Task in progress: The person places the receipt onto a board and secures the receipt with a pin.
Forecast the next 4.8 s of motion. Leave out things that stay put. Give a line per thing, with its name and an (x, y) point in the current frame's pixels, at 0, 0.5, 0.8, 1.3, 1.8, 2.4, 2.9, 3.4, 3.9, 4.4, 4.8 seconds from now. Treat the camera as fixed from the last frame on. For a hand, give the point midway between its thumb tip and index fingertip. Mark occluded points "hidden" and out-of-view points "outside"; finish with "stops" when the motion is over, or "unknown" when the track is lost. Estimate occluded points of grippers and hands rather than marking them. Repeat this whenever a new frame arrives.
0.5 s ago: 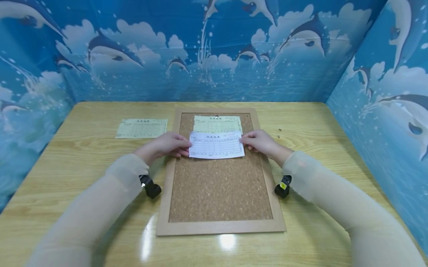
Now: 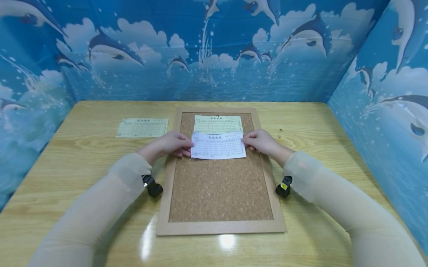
left hand: (192, 147) (193, 148) (193, 149) (201, 149) unknown
right hand: (242, 142) (244, 145) (246, 145) (239, 144) (235, 151) (235, 150) (236, 150) (237, 150) (244, 150) (260, 142) (277, 139)

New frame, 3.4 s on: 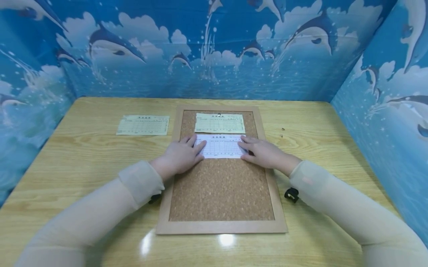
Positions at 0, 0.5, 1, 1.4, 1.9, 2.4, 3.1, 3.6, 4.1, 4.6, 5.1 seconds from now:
small metal thumbtack: (282, 136) (282, 136) (282, 136) (282, 136) (282, 136) (282, 136) (281, 137) (281, 137) (281, 136) (278, 131) (267, 130)
right hand: (239, 149) (245, 149) (262, 141) (280, 138) (284, 136) (281, 134) (281, 134) (281, 135) (281, 135) (278, 130) (266, 130)

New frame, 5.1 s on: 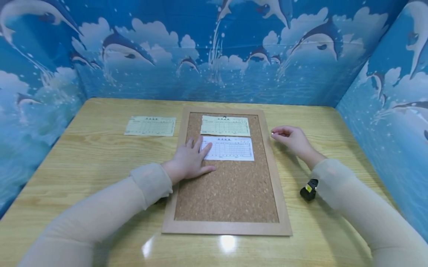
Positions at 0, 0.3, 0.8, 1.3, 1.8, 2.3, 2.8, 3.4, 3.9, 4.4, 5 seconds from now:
small metal thumbtack: (272, 133) (264, 132) (255, 133) (250, 133) (246, 132) (241, 132) (238, 133) (234, 133) (229, 133) (227, 134) (226, 136)
right hand: (272, 133) (263, 132) (254, 133) (248, 135) (245, 133) (239, 133) (237, 133) (232, 133) (228, 132) (226, 134) (225, 136)

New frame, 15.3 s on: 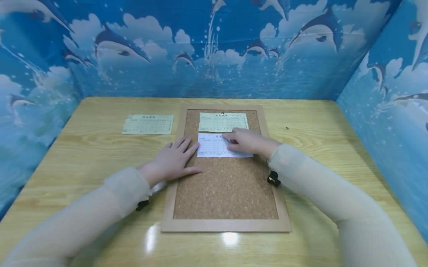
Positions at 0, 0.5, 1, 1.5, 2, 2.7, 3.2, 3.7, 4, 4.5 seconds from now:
pale green paper receipt: (148, 125) (148, 125) (148, 125) (148, 125) (148, 125) (148, 125) (148, 125) (148, 124) (143, 123) (137, 132)
left hand: (200, 156) (189, 152) (172, 145) (157, 141) (140, 132) (126, 124) (127, 127) (126, 128) (124, 130) (121, 133)
right hand: (223, 141) (223, 144) (212, 145) (199, 146) (189, 146) (176, 144) (169, 143) stops

